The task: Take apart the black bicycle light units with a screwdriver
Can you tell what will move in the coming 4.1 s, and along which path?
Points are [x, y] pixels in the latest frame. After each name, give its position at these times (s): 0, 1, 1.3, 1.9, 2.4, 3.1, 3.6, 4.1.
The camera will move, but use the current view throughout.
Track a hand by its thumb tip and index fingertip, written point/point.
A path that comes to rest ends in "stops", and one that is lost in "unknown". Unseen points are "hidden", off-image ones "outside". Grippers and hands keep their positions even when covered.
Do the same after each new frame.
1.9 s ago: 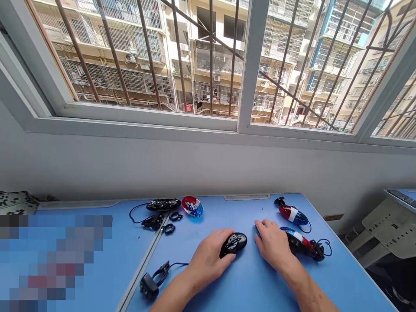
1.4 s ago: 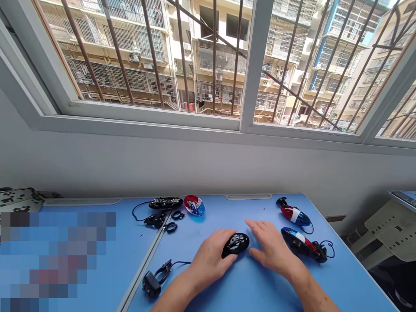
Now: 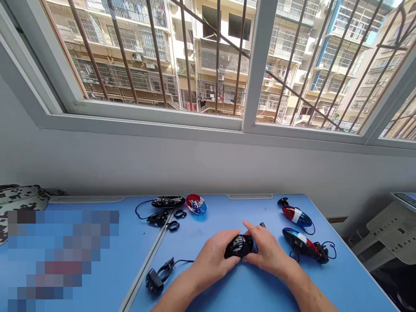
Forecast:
black bicycle light base with wired switch: [239, 246] [238, 241] [238, 240] [232, 240] [234, 240] [237, 246] stops
black-handled screwdriver: [263, 226] [263, 226] [263, 226] [263, 226] [270, 240] [266, 232] [264, 219] [260, 220]
left hand: [186, 258]/[197, 235] [178, 250]/[188, 233] [179, 241]/[180, 230] [187, 257]/[189, 237] [177, 255]/[189, 228] [184, 260]/[193, 240] [183, 260]/[195, 238] [185, 260]/[196, 239]
right hand: [201, 257]/[196, 223] [204, 254]/[198, 232] [199, 260]/[198, 243] [200, 266]/[193, 248] [218, 234]/[223, 239] [220, 232]/[220, 235] [216, 218]/[214, 214] [213, 222]/[212, 218]

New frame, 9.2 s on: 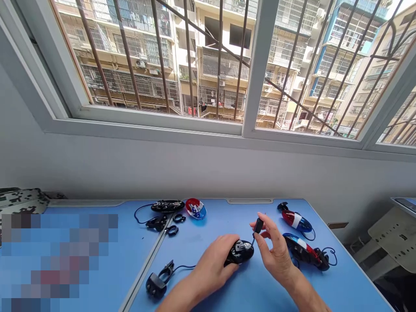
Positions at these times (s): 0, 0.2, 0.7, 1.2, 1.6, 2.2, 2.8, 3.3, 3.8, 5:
black-handled screwdriver: [257, 229] [256, 230] [257, 228] [257, 229] [262, 224] [264, 243] [265, 247] [266, 248] [264, 226] [262, 230]
right hand: [213, 233]/[213, 215] [209, 235]/[211, 216] [213, 233]/[214, 213] [211, 233]/[214, 212] [216, 228]/[223, 205] [217, 241]/[213, 227] [215, 243]/[215, 232] [214, 241]/[215, 235] [220, 224]/[222, 210] [213, 230]/[216, 215]

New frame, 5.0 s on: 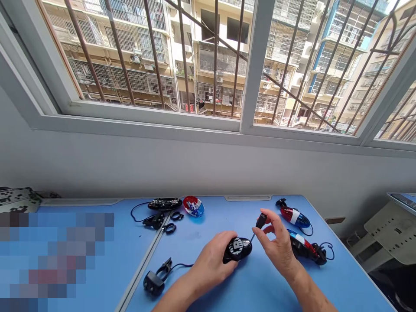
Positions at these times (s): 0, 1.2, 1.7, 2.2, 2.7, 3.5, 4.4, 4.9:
black bicycle light base with wired switch: [237, 249] [238, 247] [238, 249] [239, 251] [238, 250] [239, 248] [239, 243] [235, 239]
black-handled screwdriver: [259, 225] [258, 223] [268, 224] [269, 244] [268, 241] [266, 234] stops
left hand: [185, 261]/[194, 243] [185, 260]/[194, 243] [185, 260]/[193, 242] [186, 259]/[194, 243] [186, 261]/[195, 241] [188, 260]/[196, 242] [191, 254]/[194, 234] [190, 247]/[191, 229]
right hand: [211, 226]/[214, 212] [212, 226]/[213, 207] [219, 220]/[218, 205] [218, 238]/[213, 227] [201, 266]/[194, 223] [196, 266]/[191, 227] [198, 265]/[197, 216] [198, 265]/[197, 218]

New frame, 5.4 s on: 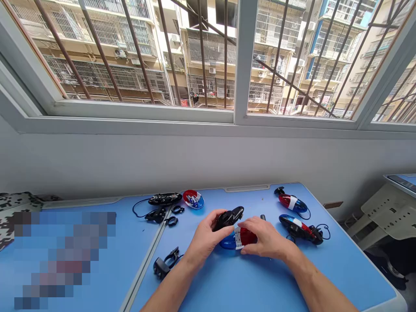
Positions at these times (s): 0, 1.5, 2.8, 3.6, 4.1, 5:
black bicycle light base with wired switch: [229, 218] [230, 222] [236, 216] [235, 215] [233, 217] [236, 212]
left hand: [188, 226]/[185, 214] [187, 229]/[186, 220] [181, 214]/[188, 218] [179, 211]/[183, 217] [181, 215]/[183, 218] [181, 217]/[180, 213]
right hand: [196, 253]/[190, 228] [201, 228]/[194, 207] [201, 215]/[204, 221] [202, 215]/[202, 220] stops

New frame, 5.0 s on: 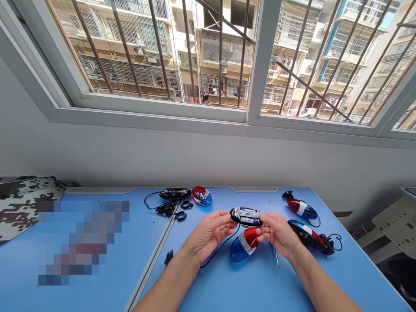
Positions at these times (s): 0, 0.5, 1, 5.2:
right hand: [211, 214]/[209, 219] [212, 214]/[211, 219] [212, 214]/[210, 217] [209, 226]/[205, 209]

